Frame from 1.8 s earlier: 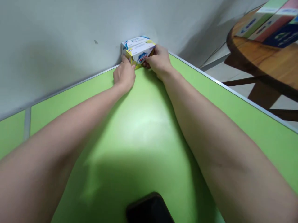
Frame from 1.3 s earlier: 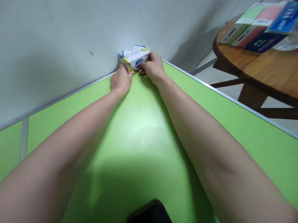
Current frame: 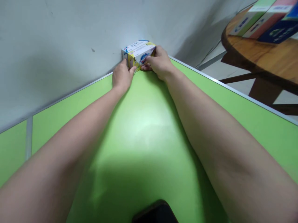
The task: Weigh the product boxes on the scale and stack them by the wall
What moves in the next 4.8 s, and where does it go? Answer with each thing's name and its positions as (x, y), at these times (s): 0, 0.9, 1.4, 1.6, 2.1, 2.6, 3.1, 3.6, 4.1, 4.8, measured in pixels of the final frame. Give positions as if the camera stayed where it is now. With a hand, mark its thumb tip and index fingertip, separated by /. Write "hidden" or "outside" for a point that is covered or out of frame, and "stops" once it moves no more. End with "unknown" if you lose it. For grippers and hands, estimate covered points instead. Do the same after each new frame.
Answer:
yellow and white soap box: (142, 55) (138, 62) stops
orange and yellow soap pack: hidden outside outside outside outside hidden hidden hidden outside (107, 67)
left hand: (135, 67)/(132, 67) (98, 173)/(105, 155) unknown

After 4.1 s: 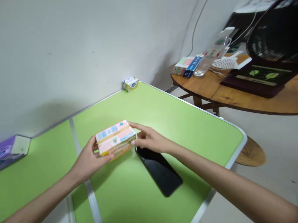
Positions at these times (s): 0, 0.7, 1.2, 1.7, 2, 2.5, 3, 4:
orange and yellow soap pack: (116, 139) (119, 89) (119, 87) (120, 87) (121, 86) (121, 86) (120, 91) (120, 91)
purple tissue pack: (13, 151) (13, 151) (13, 151) (13, 151) (13, 151) (13, 151) (13, 151) (12, 157)
left hand: (115, 153)/(107, 136) (119, 96)/(113, 90) (119, 93)/(113, 87) (117, 94)/(114, 90) (119, 94)/(116, 90) (118, 95)/(114, 89) (111, 121)/(113, 118) (17, 169)/outside
right hand: (129, 143)/(123, 125) (123, 93)/(125, 86) (121, 95)/(124, 86) (135, 87)/(140, 79) (135, 84)/(138, 76) (134, 86)/(141, 77) (122, 112)/(120, 108) (22, 153)/(31, 149)

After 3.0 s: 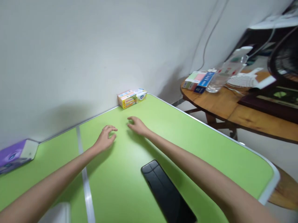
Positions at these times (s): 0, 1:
purple tissue pack: (18, 155) (26, 156)
left hand: (116, 133)/(119, 130) (22, 172)/(2, 170)
right hand: (128, 125)/(127, 120) (29, 157)/(38, 153)

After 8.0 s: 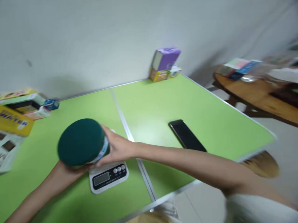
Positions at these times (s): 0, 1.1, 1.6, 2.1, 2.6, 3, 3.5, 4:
green lidded tub: (85, 146) (203, 68) (188, 65) (187, 64) (182, 74) stops
white Super Meal box: (8, 151) (8, 151) (8, 151) (8, 151) (8, 151) (8, 151) outside (10, 159)
right hand: (99, 173)/(92, 123) (188, 83)/(202, 71) (179, 78)/(191, 68) (177, 79)/(192, 68) (167, 101)/(164, 97) (95, 156)/(97, 161) (21, 173)/(15, 167) (49, 158)/(49, 135)

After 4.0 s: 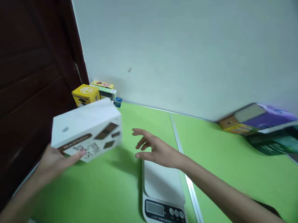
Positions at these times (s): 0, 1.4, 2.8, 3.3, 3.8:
white Super Meal box: (87, 130) (181, 132) (253, 131) stops
yellow COME ON box: (86, 95) (86, 95) (86, 95) (86, 95) (91, 101)
left hand: (88, 150)/(83, 135) (238, 172)/(215, 139) unknown
right hand: (135, 158)/(130, 133) outside/(283, 159) (262, 156)/(266, 146) (187, 147)/(177, 141) (123, 155)/(116, 145)

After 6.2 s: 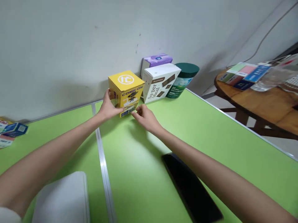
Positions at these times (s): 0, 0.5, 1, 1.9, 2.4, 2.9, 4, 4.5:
yellow COME ON box: (126, 93) (133, 81) (132, 88) stops
long black and green box: outside outside outside outside outside (38, 169) (45, 214) (104, 169)
left hand: (125, 110)/(112, 88) (129, 98)/(121, 86) (127, 112)/(125, 97) outside outside unknown
right hand: (131, 112)/(135, 112) (132, 104)/(131, 100) (126, 111)/(124, 104) outside outside (32, 181)/(53, 155) (82, 209)/(73, 186) (132, 167)/(128, 148)

